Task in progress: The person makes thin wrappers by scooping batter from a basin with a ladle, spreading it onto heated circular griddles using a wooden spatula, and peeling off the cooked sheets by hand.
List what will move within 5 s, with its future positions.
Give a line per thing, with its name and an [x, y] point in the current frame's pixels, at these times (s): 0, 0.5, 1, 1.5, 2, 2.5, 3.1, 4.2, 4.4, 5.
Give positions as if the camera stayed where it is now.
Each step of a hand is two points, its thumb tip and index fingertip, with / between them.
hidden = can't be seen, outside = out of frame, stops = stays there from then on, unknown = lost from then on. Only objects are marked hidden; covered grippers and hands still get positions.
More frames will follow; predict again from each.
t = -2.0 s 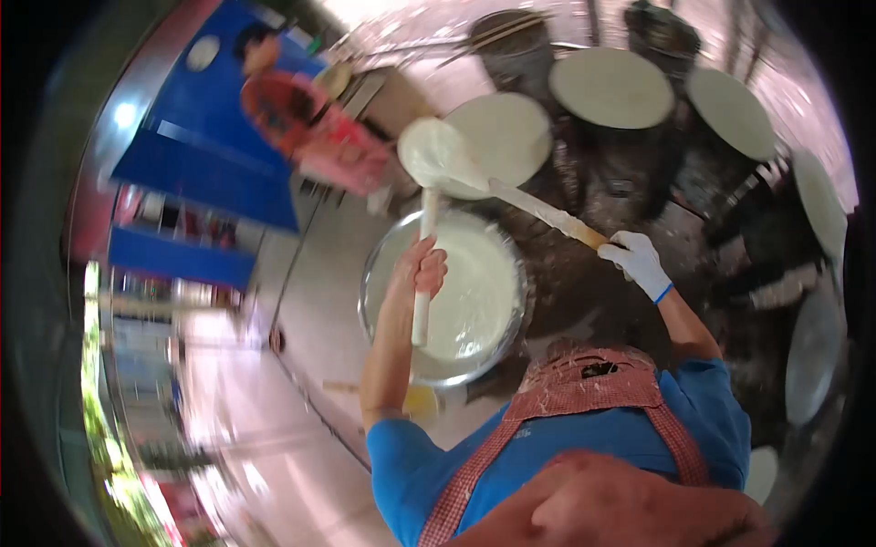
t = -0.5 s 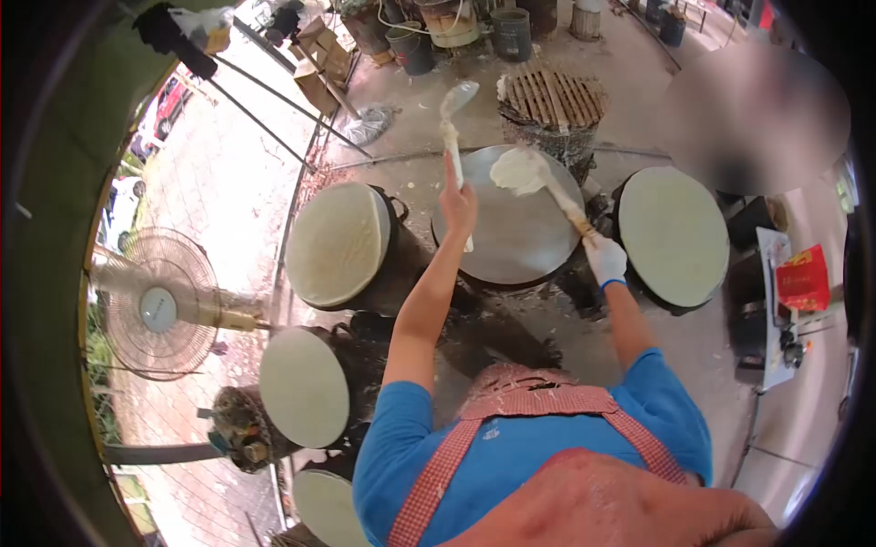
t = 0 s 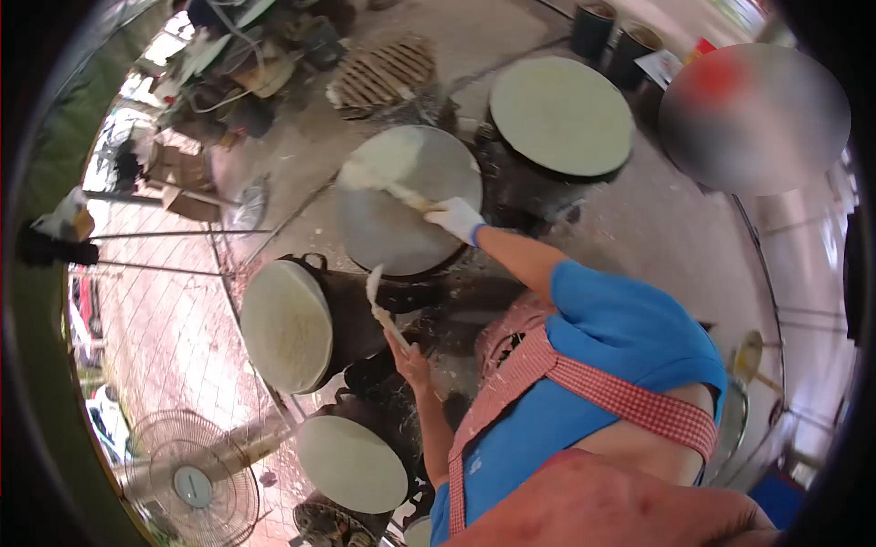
metal ladle with pale handle: [386, 319] [396, 334] [428, 349] [436, 361] [457, 385] [479, 398] [468, 421] [467, 431] [466, 414] [472, 381]
long wooden spatula: [408, 197] [432, 165] [402, 178] [412, 196] [416, 197] [420, 192] [497, 179] [479, 253] [466, 191] [478, 176]
left hand: [415, 343]/[387, 329] [421, 350]/[392, 337] [454, 354]/[433, 353] [464, 359]/[441, 364] [480, 377]/[461, 383] [500, 388]/[484, 395] [482, 419]/[467, 417] [484, 440]/[485, 438] [484, 426]/[494, 437] [487, 391]/[490, 400]
right hand: [437, 212]/[437, 209] [467, 174]/[462, 175] [450, 167]/[451, 173] [453, 165]/[454, 170] [455, 157]/[450, 159] [451, 145]/[447, 150] [570, 194]/[565, 193] [510, 256]/[508, 247] [500, 216]/[497, 208] [512, 197]/[508, 188]

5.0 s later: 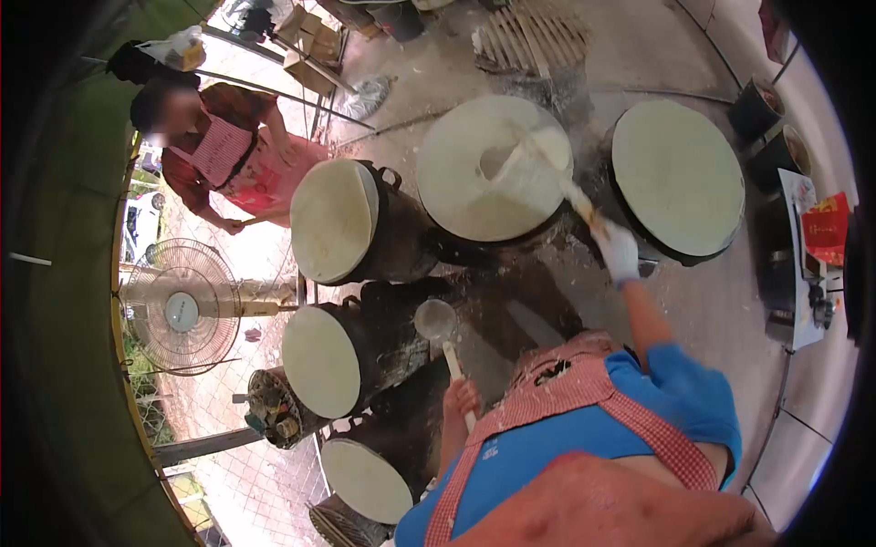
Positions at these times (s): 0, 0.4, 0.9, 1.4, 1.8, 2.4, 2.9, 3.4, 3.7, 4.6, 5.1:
metal ladle with pale handle: [452, 361] [459, 367] [433, 374] [428, 282] [476, 234] [432, 352] [450, 485] [524, 535] outside outside outside
long wooden spatula: [567, 186] [523, 191] [538, 182] [545, 197] [536, 231] [580, 189] [371, 402] [420, 499] outside outside outside
left hand: [459, 377]/[456, 386] [460, 376]/[460, 392] [434, 381]/[432, 399] [434, 290]/[431, 306] [477, 240]/[479, 250] [439, 359]/[441, 350] [455, 483]/[455, 479] [528, 532]/[536, 528] outside outside outside
right hand: [587, 224]/[588, 213] [550, 205]/[548, 199] [573, 214]/[574, 206] [584, 215]/[590, 209] [566, 263]/[570, 252] [590, 223]/[605, 208] [409, 382]/[406, 371] [423, 464]/[422, 459] [468, 531]/[461, 526] outside outside

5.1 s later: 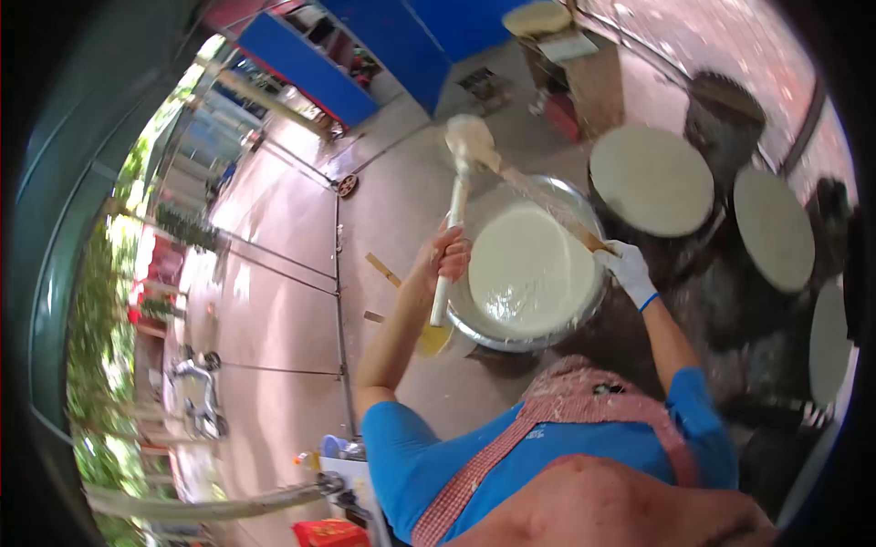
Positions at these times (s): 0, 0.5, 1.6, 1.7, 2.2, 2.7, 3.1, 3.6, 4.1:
metal ladle with pale handle: [457, 205] [684, 294] hidden hidden hidden hidden [830, 399] stops
long wooden spatula: [547, 204] [715, 337] hidden hidden hidden hidden hidden hidden hidden
left hand: [449, 219]/[451, 211] [677, 296]/[687, 307] unknown
right hand: [602, 254]/[605, 250] [720, 399]/[719, 395] unknown

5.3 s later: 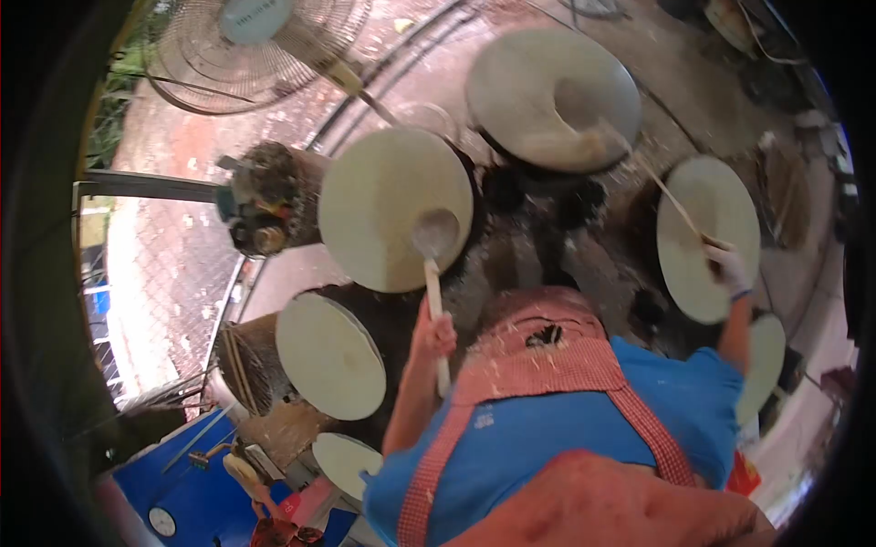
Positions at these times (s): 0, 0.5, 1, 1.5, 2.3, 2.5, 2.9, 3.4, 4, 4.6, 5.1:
metal ladle with pale handle: [434, 291] [416, 323] [423, 316] [447, 300] [454, 279] [447, 288] [441, 286] [467, 195] [500, 205] [466, 363] [468, 437]
long wooden spatula: [658, 183] [598, 192] [586, 174] [571, 184] [613, 114] [622, 135] [625, 142] [626, 150] [585, 172] [515, 186] [572, 237]
left hand: [446, 319]/[430, 294] [418, 355]/[414, 323] [428, 357]/[427, 322] [444, 346]/[441, 305] [457, 316]/[461, 294] [445, 312]/[447, 320] [435, 303]/[443, 301] [465, 209]/[460, 220] [522, 203]/[515, 205] [479, 371]/[475, 361] [472, 446]/[477, 440]
right hand: [701, 248]/[694, 239] [599, 251]/[605, 242] [590, 217]/[594, 208] [600, 232]/[605, 226] [618, 138]/[615, 134] [633, 166]/[629, 161] [634, 172]/[635, 166] [641, 183]/[644, 178] [616, 244]/[624, 232] [585, 239]/[587, 225] [609, 284]/[611, 292]

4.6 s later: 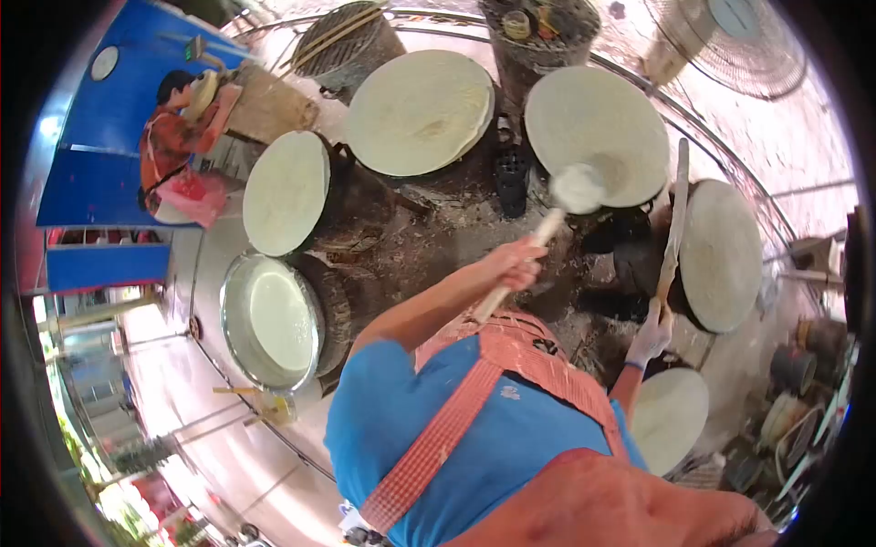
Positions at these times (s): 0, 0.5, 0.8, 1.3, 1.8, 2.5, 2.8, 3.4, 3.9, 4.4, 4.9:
metal ladle with pale handle: [542, 235] [414, 279] [382, 291] [333, 351] [309, 345] [309, 342] [301, 321] [305, 274] [265, 312] [304, 352] [172, 377]
long wooden spatula: [675, 232] [654, 293] [471, 214] [361, 231] [283, 265] [208, 207] [214, 104] outside [258, 162] [275, 312] [197, 313]
thin round wrapper sheet: [286, 193] [286, 193] [286, 193] [286, 193] [286, 193] [266, 177] [259, 127] [335, 39] stops
left hand: [543, 251]/[543, 244] [406, 288]/[416, 289] [375, 301]/[376, 304] [336, 356]/[339, 360] [314, 356]/[315, 354] [314, 353]/[315, 350] [306, 331]/[306, 324] [305, 288]/[310, 277] [273, 321]/[273, 313] [308, 349]/[308, 350] [174, 379]/[175, 373]
right hand: [657, 305]/[661, 304] [626, 343]/[619, 349] [510, 272]/[513, 268] [415, 243]/[423, 227] [316, 249]/[309, 233] [239, 166]/[241, 161] [230, 100]/[235, 96] [372, 24]/[386, 26] [287, 137]/[295, 133] [285, 295]/[289, 282] [227, 305]/[218, 294]

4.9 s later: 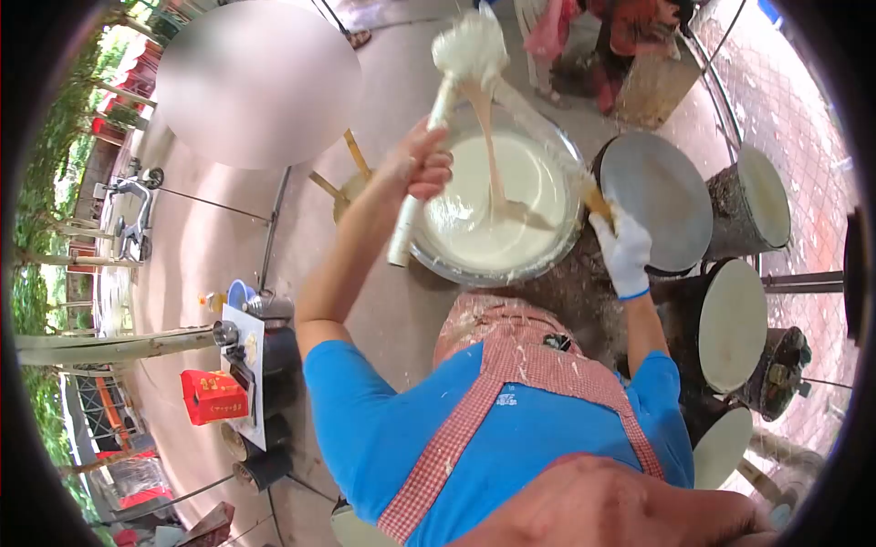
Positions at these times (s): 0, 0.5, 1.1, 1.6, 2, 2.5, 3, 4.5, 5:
metal ladle with pale handle: [438, 120] [433, 172] [611, 246] [658, 182] [668, 124] [571, 200] [571, 205] [506, 281] [497, 302]
long wooden spatula: [554, 148] [529, 214] [648, 314] [701, 244] [706, 236] [665, 191] [711, 239] [669, 215] [675, 211]
left hand: [444, 133]/[446, 122] [423, 167]/[412, 178] [607, 238]/[611, 244] [656, 189]/[661, 172] [656, 159]/[661, 128] [552, 234]/[557, 204] [554, 237]/[560, 205] [518, 307]/[502, 285] [510, 322]/[496, 302]
right hand: [598, 220]/[611, 204] [565, 261]/[572, 251] [655, 384]/[658, 382] [692, 295]/[695, 292] [689, 261]/[686, 261] [663, 237]/[665, 234] [689, 254]/[685, 249] [695, 236]/[690, 235] [703, 232]/[704, 236]

